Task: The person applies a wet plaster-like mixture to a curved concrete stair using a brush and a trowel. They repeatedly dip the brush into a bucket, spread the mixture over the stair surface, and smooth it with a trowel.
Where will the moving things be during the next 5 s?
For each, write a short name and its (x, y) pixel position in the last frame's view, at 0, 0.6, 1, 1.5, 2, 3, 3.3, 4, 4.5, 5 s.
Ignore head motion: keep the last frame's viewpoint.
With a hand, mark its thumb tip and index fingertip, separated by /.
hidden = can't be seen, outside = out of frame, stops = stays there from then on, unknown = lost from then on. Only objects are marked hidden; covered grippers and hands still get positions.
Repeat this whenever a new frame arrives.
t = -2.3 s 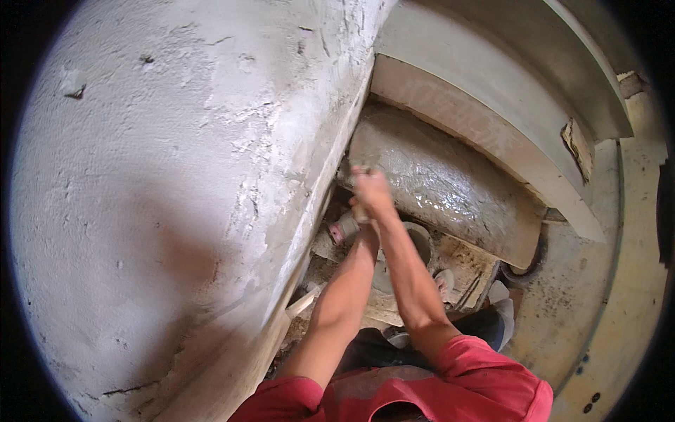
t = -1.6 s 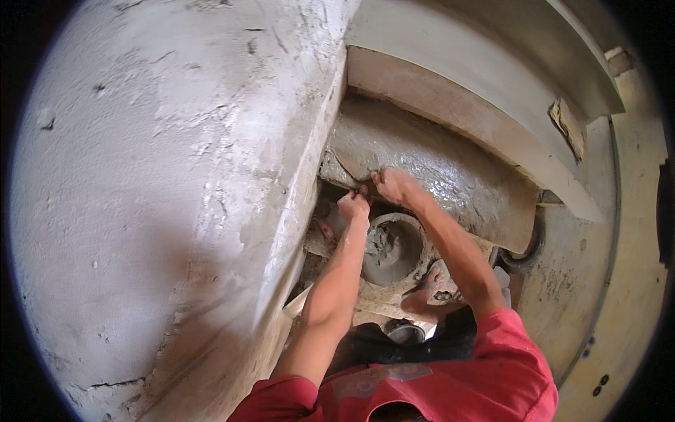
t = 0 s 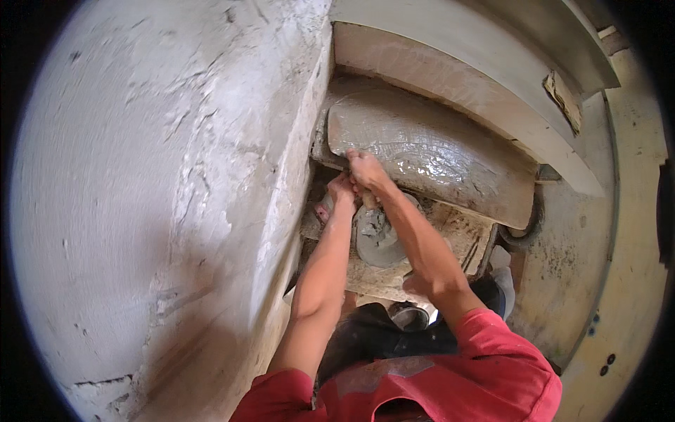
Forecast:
metal trowel: (341, 135) (367, 150) (340, 153) (439, 164) (455, 135) (355, 102) (358, 103) (361, 84) (368, 88) (365, 105)
left hand: (347, 173)/(350, 177) (338, 189)/(334, 182) (323, 227)/(323, 222) (353, 189)/(344, 179) (360, 208)/(352, 199) (410, 197)/(407, 173) (403, 203)/(407, 172) (406, 198)/(408, 174) (402, 196)/(406, 172) (402, 201)/(403, 172)
right hand: (356, 148)/(357, 169) (374, 176)/(387, 185) (338, 158)/(345, 166) (440, 186)/(440, 192) (463, 146)/(455, 159) (374, 108)/(390, 114) (378, 112)/(389, 104) (382, 95)/(394, 96) (382, 99)/(397, 103) (382, 113)/(396, 117)

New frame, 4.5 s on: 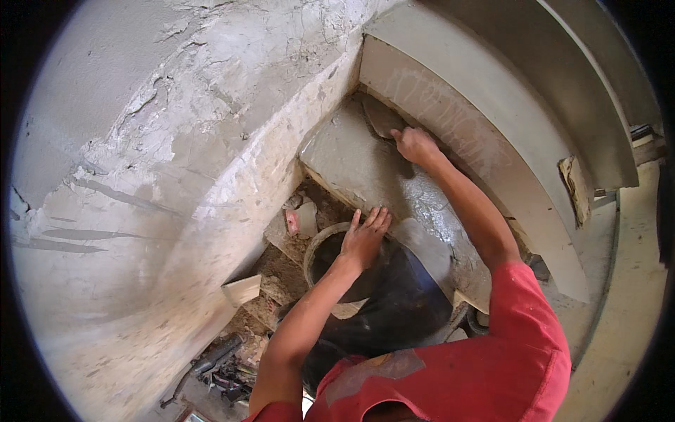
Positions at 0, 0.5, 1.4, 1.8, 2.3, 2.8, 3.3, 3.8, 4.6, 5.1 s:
metal trowel: (381, 119) (371, 134) (428, 162) (419, 171) (344, 177) (345, 155) (455, 224) (392, 197) (467, 272) (488, 281)
right hand: (390, 134)/(404, 145) (385, 147)/(397, 158) (438, 177)/(449, 187) (433, 185)/(443, 198) (374, 179)/(385, 185) (366, 167)/(382, 172) (466, 245)/(475, 248) (405, 216)/(411, 225) (459, 293)/(455, 304) (477, 300)/(476, 308)

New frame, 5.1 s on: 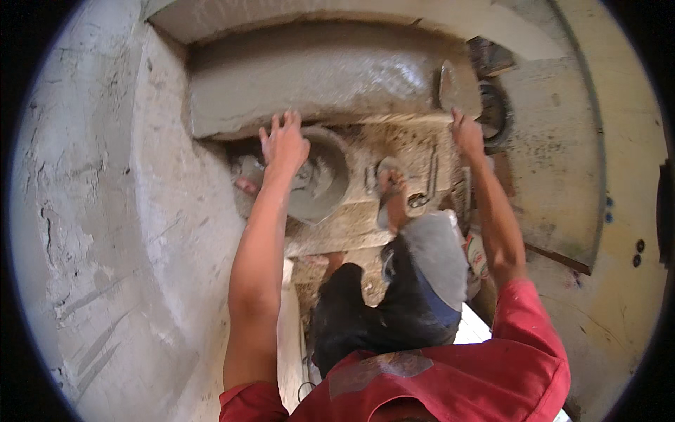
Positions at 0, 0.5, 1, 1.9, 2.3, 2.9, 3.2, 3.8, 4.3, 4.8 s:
metal trowel: (449, 90) (362, 163) (343, 177) (339, 162) (464, 62) (462, 118) (434, 59) (420, 53) (423, 57) (365, 54)
left hand: (298, 142)/(293, 114) (259, 166)/(252, 160) (294, 180)/(290, 176) (265, 186)/(262, 179) (374, 148)/(383, 119) (375, 137)/(385, 111) (372, 137)/(386, 111) (374, 145)/(386, 112) (368, 126)/(385, 100) (349, 140)/(360, 118)
right hand: (453, 113)/(461, 122) (400, 189)/(414, 179) (376, 180)/(381, 180) (364, 192)/(365, 185) (473, 100)/(485, 98) (467, 162)/(480, 157) (431, 83)/(436, 93) (422, 76)/(425, 80) (437, 81)/(443, 85) (373, 76)/(379, 81)

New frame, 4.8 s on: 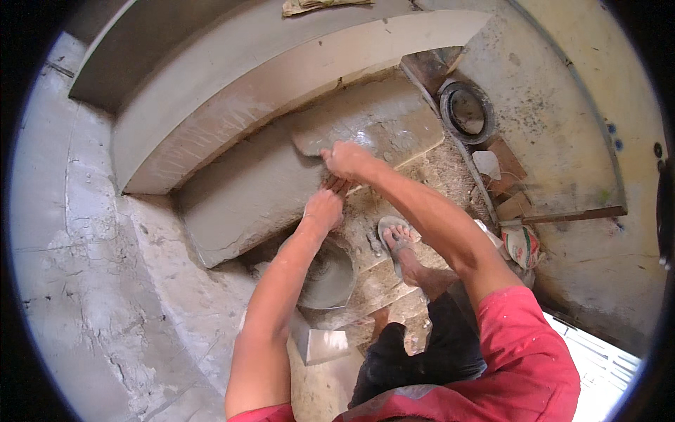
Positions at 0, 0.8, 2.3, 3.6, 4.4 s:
metal trowel: (310, 140) (391, 103) (416, 140) (315, 168) (279, 193)
left hand: (335, 223)/(337, 196) (338, 215)/(348, 181) (333, 218)/(346, 180) (341, 242)/(341, 210) (327, 246)/(323, 215)
right hand: (327, 159)/(336, 157) (405, 117)/(415, 114) (429, 174)/(435, 176) (326, 192)/(332, 194) (301, 209)/(303, 204)

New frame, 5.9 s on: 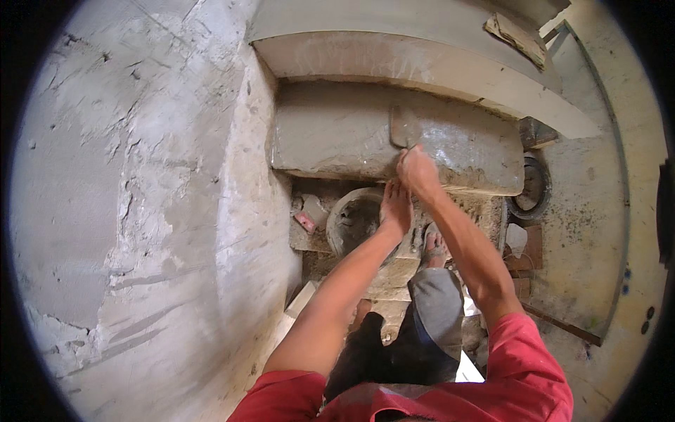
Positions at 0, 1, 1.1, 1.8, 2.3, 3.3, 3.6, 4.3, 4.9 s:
metal trowel: (403, 127) (426, 146) (440, 151) (428, 185) (424, 162) (459, 129) (317, 100) (460, 123) (495, 160)
left hand: (406, 205)/(407, 185) (371, 233)/(368, 200) (370, 228)/(367, 195) (352, 216)/(345, 181) (354, 227)/(348, 192) (371, 211)/(370, 176) (368, 210)/(366, 182) (369, 208)/(364, 175) (367, 207)/(361, 173)
right hand: (397, 157)/(405, 157) (425, 175)/(428, 175) (435, 177)/(439, 180) (428, 217)/(435, 220) (429, 195)/(434, 197) (447, 156)/(451, 160) (325, 122)/(330, 128) (466, 146)/(470, 150) (483, 182)/(487, 187)

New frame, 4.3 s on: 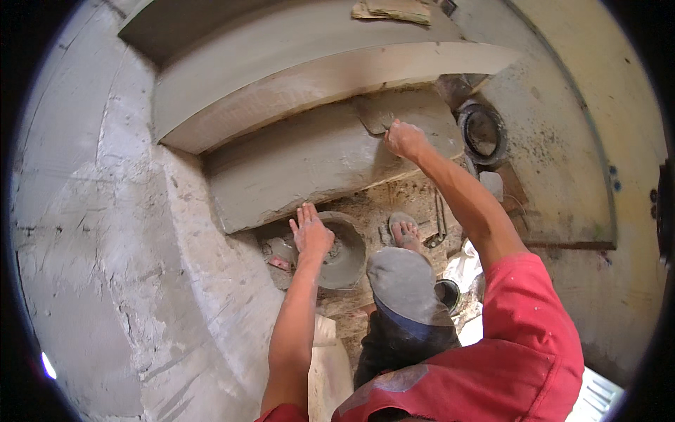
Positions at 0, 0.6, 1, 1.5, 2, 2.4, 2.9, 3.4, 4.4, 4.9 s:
metal trowel: (373, 116) (427, 132) (409, 134) (355, 205) (338, 241) (332, 261) (360, 245) (408, 169) (406, 157) (289, 213)
left hand: (324, 231)/(307, 204) (322, 232)/(305, 204) (318, 229)/(303, 202) (304, 239)/(290, 217) (306, 268)/(300, 262) (308, 267)/(302, 263) (313, 271)/(300, 261) (361, 228)/(349, 207) (362, 218)/(352, 194) (364, 223)/(355, 201)
right hand: (388, 135)/(395, 136) (423, 158)/(430, 159) (414, 163)/(418, 168) (381, 218)/(392, 215) (365, 242)/(366, 230) (356, 268)/(360, 259) (378, 275)/(386, 265) (414, 206)/(427, 203) (422, 183)/(424, 181) (317, 229)/(329, 217)

